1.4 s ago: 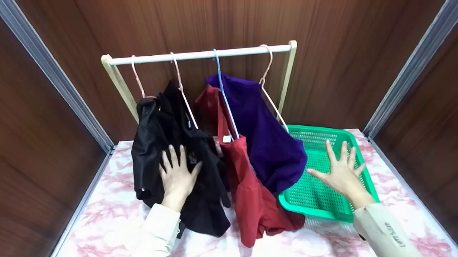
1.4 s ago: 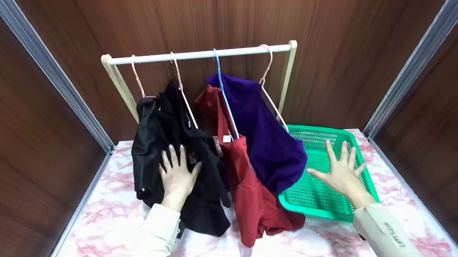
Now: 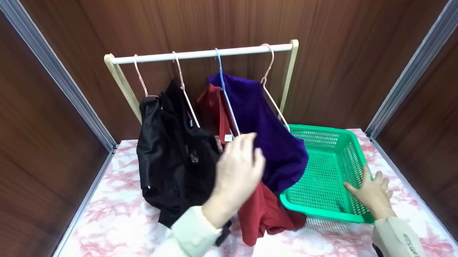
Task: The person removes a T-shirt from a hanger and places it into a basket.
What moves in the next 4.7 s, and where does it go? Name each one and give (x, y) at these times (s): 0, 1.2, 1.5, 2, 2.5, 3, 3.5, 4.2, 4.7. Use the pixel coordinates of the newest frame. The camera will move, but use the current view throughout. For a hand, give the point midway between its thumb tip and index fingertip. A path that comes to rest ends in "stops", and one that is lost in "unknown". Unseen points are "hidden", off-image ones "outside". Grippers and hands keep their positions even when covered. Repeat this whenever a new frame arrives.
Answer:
purple T-shirt: (268, 134) (268, 134) (268, 134) (257, 127) (256, 127) (254, 126) (250, 122) (249, 119) (254, 117)
pink hanger: (273, 101) (273, 101) (273, 101) (273, 101) (271, 102) (267, 102) (264, 102) (263, 99) (270, 98)

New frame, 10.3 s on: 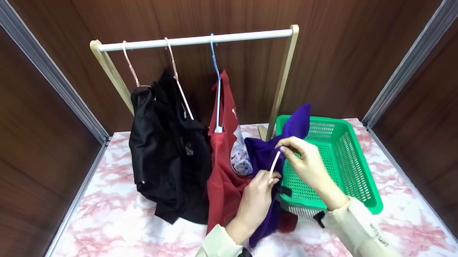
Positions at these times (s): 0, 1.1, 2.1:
purple T-shirt: (268, 157) (279, 151) (278, 155)
pink hanger: (271, 174) (286, 180) (284, 176)
left hand: (283, 176) (289, 193) (283, 182)
right hand: (284, 144) (319, 121) (314, 125)

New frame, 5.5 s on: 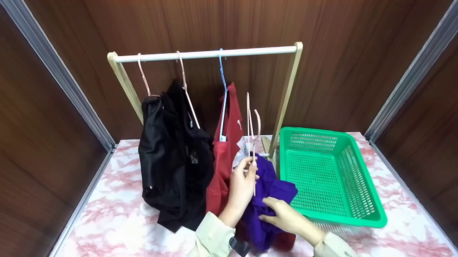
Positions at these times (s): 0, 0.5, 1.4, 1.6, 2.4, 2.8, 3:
purple T-shirt: (269, 193) (267, 192) (260, 197) (261, 197) (255, 202) (263, 188) hidden
left hand: (260, 159) (253, 146) (250, 137) (251, 137) (258, 138) (264, 140) unknown
right hand: (262, 210) (264, 206) (270, 200) (271, 201) (268, 202) (278, 174) unknown

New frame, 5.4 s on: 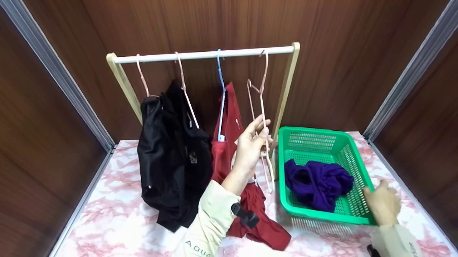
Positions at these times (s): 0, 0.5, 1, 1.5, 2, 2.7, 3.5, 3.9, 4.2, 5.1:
red printed T-shirt: (224, 168) (224, 168) (224, 168) (224, 168) (224, 168) (224, 168) (224, 168) (224, 168) (240, 181) (239, 180)

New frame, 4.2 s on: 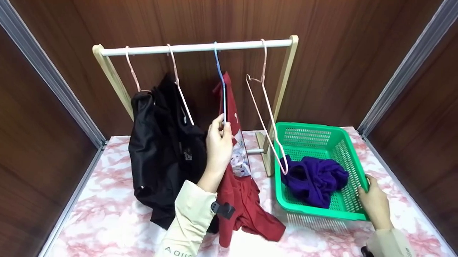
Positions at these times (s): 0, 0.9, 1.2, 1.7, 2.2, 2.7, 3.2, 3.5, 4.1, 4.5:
red printed T-shirt: (236, 179) (236, 179) (236, 179) (238, 171) (240, 169) (242, 168) (242, 173) (244, 175) (249, 179) (250, 180)
blue hanger: (225, 97) (223, 97) (225, 97) (227, 92) (227, 91) (230, 96) (228, 111) (232, 123) (240, 140) (245, 146)
left hand: (230, 117) (228, 118) (229, 118) (233, 116) (233, 116) (235, 121) (236, 131) (238, 139) (247, 157) (249, 164)

